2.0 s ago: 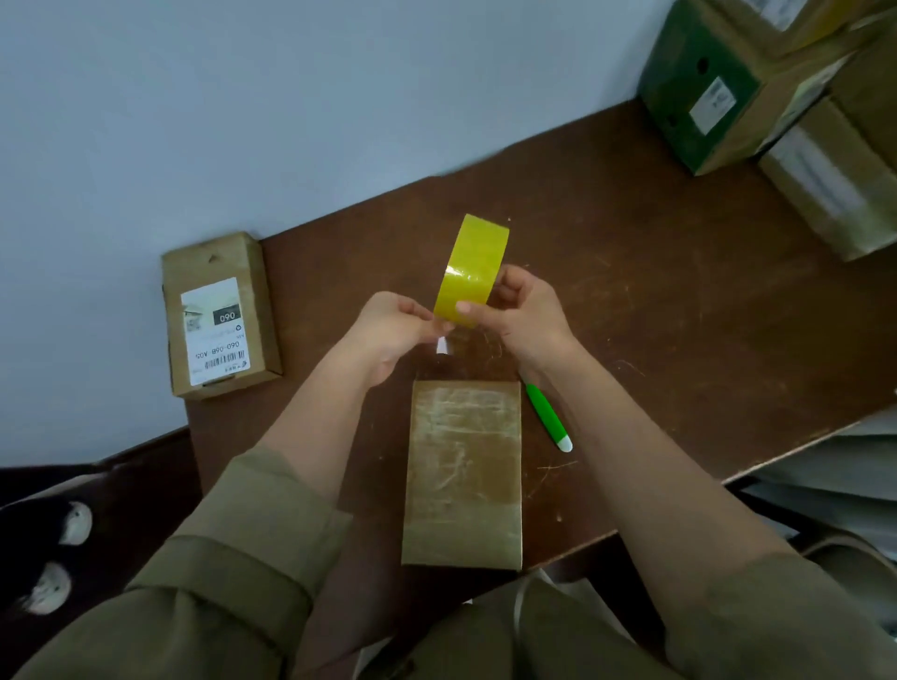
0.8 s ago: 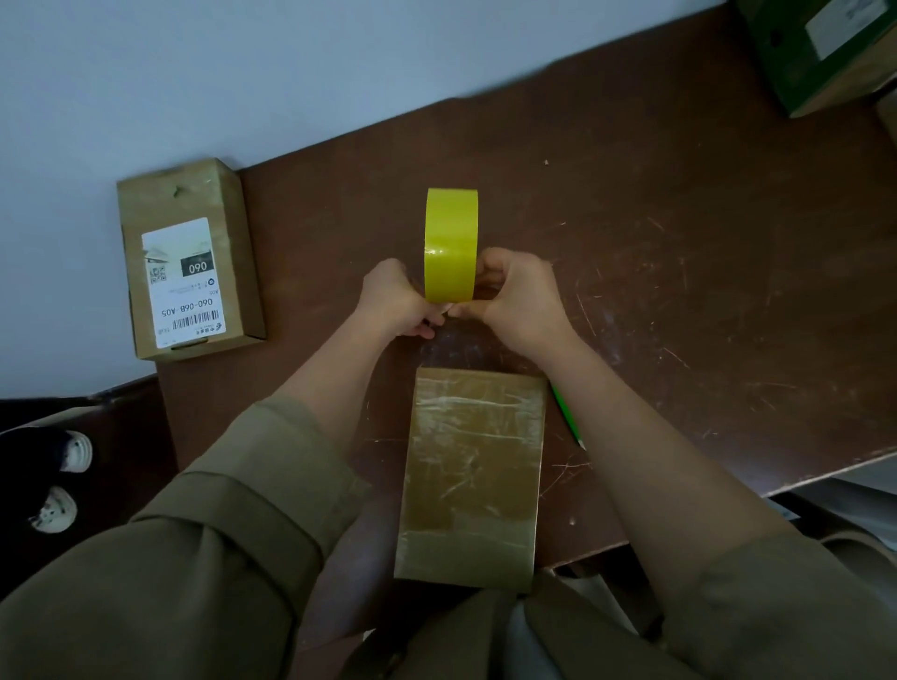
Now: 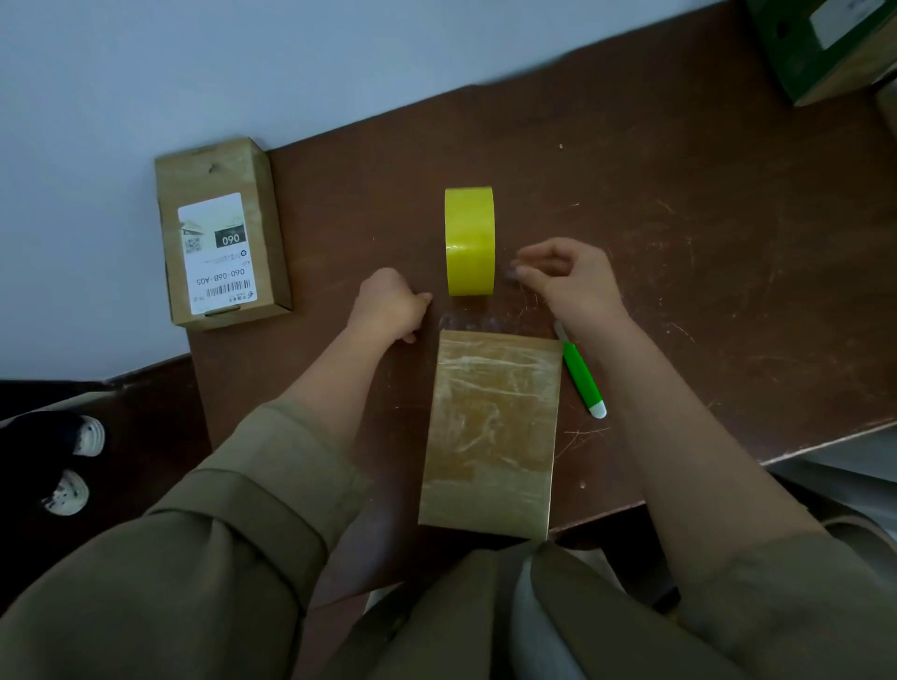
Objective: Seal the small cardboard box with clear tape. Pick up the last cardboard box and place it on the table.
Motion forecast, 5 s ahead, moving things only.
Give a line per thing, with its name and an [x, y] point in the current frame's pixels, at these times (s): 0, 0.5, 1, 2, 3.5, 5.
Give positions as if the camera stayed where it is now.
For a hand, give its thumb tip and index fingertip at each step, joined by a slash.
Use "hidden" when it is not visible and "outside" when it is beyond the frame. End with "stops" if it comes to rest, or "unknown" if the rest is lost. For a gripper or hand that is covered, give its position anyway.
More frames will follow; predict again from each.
tape-covered brown cardboard box: [492, 433] [488, 437] [485, 445] [486, 446] [434, 420] [422, 418]
left hand: [426, 293]/[415, 317] [451, 285]/[475, 324] [511, 395]/[475, 339] [506, 324]/[512, 338] [423, 434]/[431, 358] [373, 300]/[377, 338]
right hand: [517, 272]/[518, 260] [588, 316]/[572, 319] [590, 332]/[560, 339] [582, 328]/[553, 339] [470, 325]/[499, 307] [490, 392]/[530, 387]

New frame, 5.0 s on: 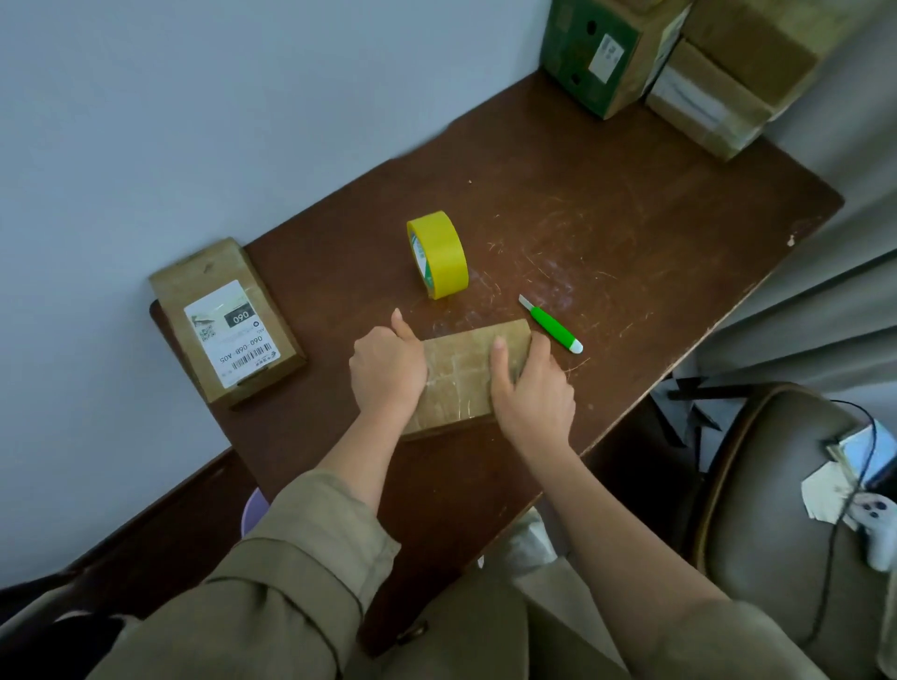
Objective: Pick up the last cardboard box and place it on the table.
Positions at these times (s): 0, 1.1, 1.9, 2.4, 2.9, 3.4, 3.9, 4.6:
tape-covered brown cardboard box: [462, 379] [625, 271] [707, 139] outside outside outside outside outside
left hand: [393, 307]/[398, 345] [625, 193]/[603, 247] [725, 54]/[732, 91] outside outside outside outside outside
right hand: [504, 339]/[527, 335] [805, 197]/[750, 246] [777, 89]/[750, 120] outside outside outside outside outside

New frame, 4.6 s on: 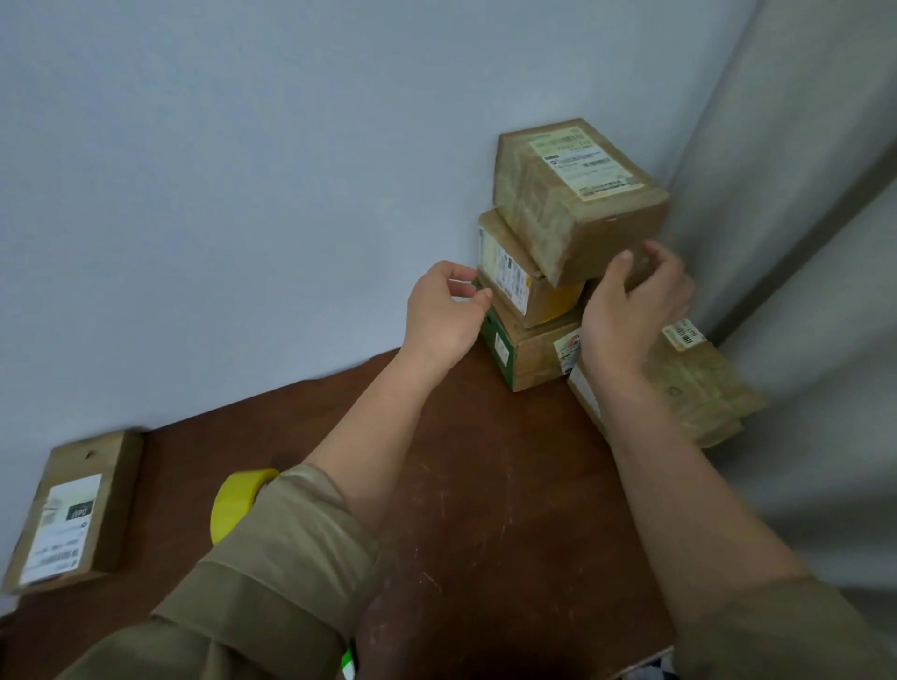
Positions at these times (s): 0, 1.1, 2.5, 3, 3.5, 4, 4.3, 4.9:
flat cardboard box with white 060 label: [74, 510] [74, 510] [127, 483] [179, 604] [185, 668] [179, 654] [191, 646] outside
left hand: [486, 286]/[476, 274] [175, 501]/[173, 491] [83, 575]/[84, 497] outside/[100, 592] outside/[143, 625] [92, 578]/[141, 613] [107, 596]/[147, 600] [45, 656]/[105, 616]
right hand: [623, 258]/[640, 246] [257, 494]/[250, 476] [198, 566]/[212, 549] [297, 618]/[283, 613] [279, 674]/[295, 673] [257, 660]/[291, 653] [256, 673]/[282, 654] outside

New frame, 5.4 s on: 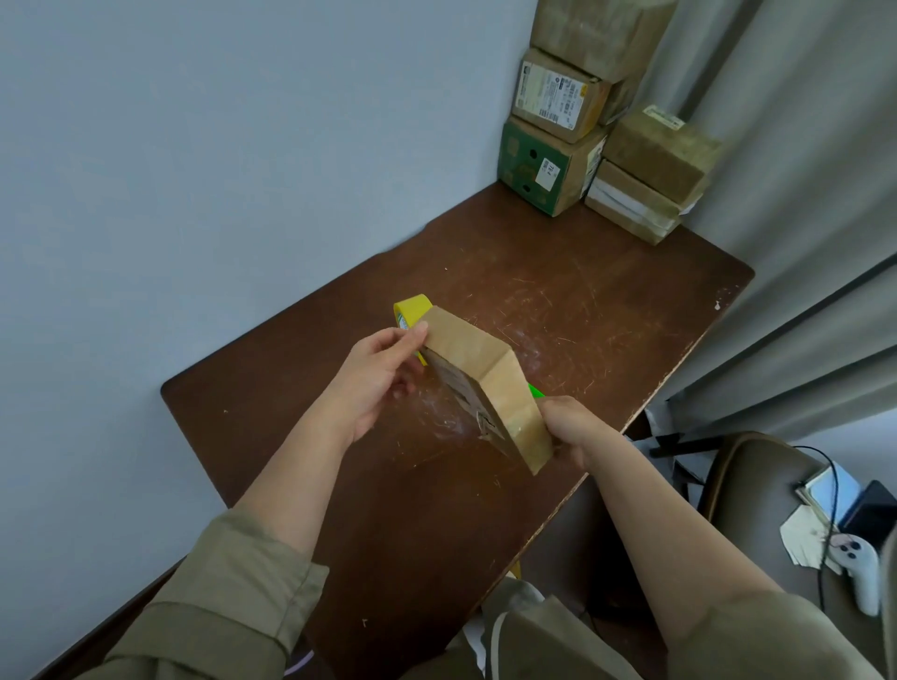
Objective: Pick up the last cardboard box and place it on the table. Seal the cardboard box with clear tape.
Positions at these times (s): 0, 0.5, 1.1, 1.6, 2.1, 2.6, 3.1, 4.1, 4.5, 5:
yellowish roll of clear tape: [412, 313] [412, 313] [412, 313] [412, 313] [412, 313] [412, 313] [412, 313] [426, 310] [420, 301] [434, 290]
flat cardboard box with white 060 label: [485, 388] [446, 399] [442, 400] [463, 459] [458, 439] [454, 456] [473, 459] stops
left hand: [424, 326]/[425, 349] [361, 389]/[365, 373] [362, 376]/[363, 379] [390, 431]/[374, 435] [391, 451]/[380, 429] [394, 438]/[389, 454] [400, 455]/[395, 456] [427, 373]/[414, 346] [427, 361]/[400, 362] [429, 357]/[412, 354]
right hand: [520, 400]/[520, 414] [564, 359]/[531, 379] [558, 351]/[525, 364] [525, 418]/[524, 428] [528, 440]/[540, 419] [528, 409]/[528, 394] [514, 397]/[505, 391] [440, 354]/[440, 331] [415, 350]/[415, 348] [421, 339]/[421, 331]

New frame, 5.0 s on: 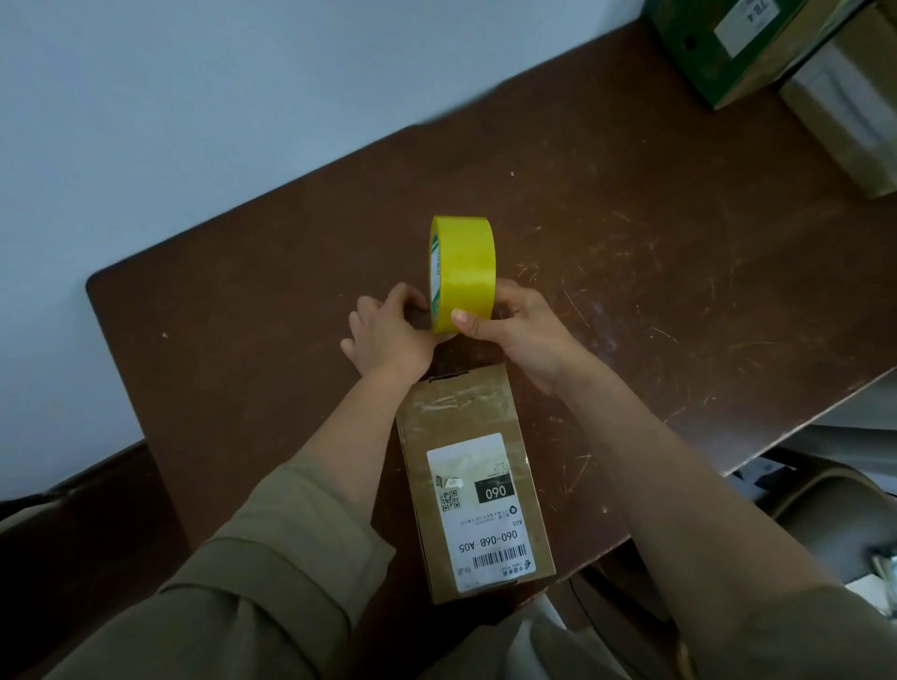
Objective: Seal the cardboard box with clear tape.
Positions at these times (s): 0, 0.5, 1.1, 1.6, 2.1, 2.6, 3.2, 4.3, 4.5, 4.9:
yellowish roll of clear tape: [462, 273] [593, 181] [635, 278] [650, 359] [668, 397] [654, 436] [581, 479] [576, 463] [568, 466] [563, 468]
left hand: [452, 318]/[428, 309] [483, 284]/[459, 252] [536, 308]/[530, 319] [601, 349]/[584, 373] [576, 383]/[561, 399] [449, 424]/[427, 437] [458, 469]/[407, 447] [388, 454]/[401, 488] [384, 460]/[397, 485] [385, 465]/[395, 487]
right hand: [438, 312]/[441, 297] [588, 201]/[567, 188] [652, 282]/[613, 274] [675, 338]/[655, 315] [651, 372]/[618, 340] [536, 411]/[583, 400] [484, 446]/[633, 413] [481, 450]/[594, 396] [474, 453]/[574, 403] [468, 453]/[555, 395]

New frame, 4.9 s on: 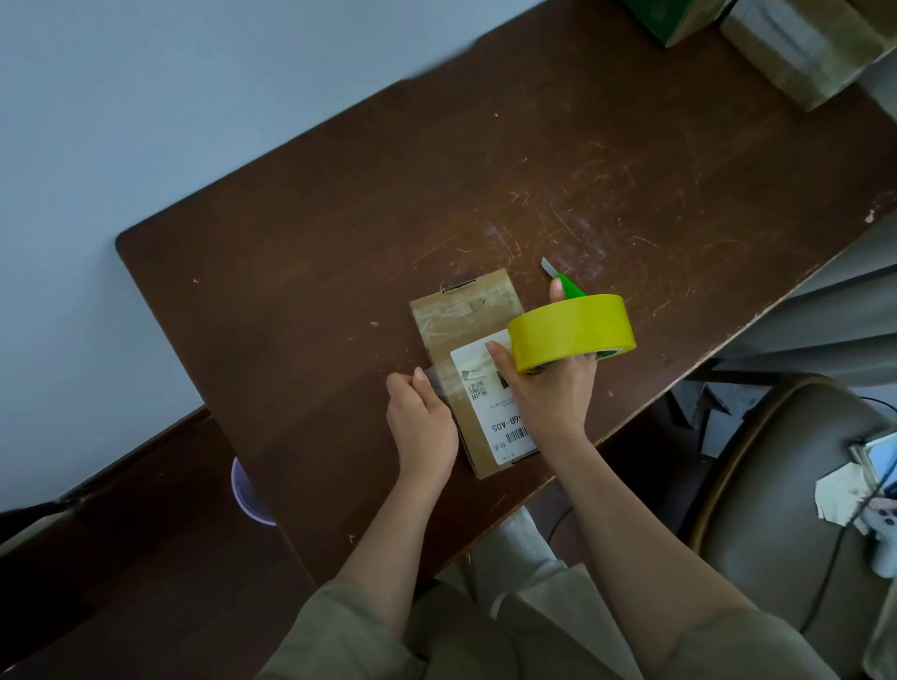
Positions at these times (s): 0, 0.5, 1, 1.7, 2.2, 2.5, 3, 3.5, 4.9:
yellowish roll of clear tape: [572, 332] [570, 333] [568, 333] [564, 338] [563, 337] [580, 331] [651, 311] [635, 317] [567, 274]
flat cardboard box with white 060 label: [484, 373] [484, 373] [484, 373] [484, 373] [484, 373] [484, 373] [484, 373] [484, 373] [455, 322]
left hand: [413, 368]/[424, 388] [422, 366]/[419, 380] [417, 359]/[413, 350] [467, 359]/[436, 345] [475, 360]/[419, 342] [472, 301]/[450, 266] [469, 307]/[446, 272] [490, 306]/[447, 272] [502, 322]/[450, 276]
right hand: [488, 334]/[558, 272] [485, 341]/[552, 278] [484, 346]/[536, 295] [484, 345]/[529, 294] [483, 343]/[523, 299] [516, 320]/[578, 271] [577, 311]/[679, 262] [564, 320]/[642, 267] [492, 264]/[542, 221]

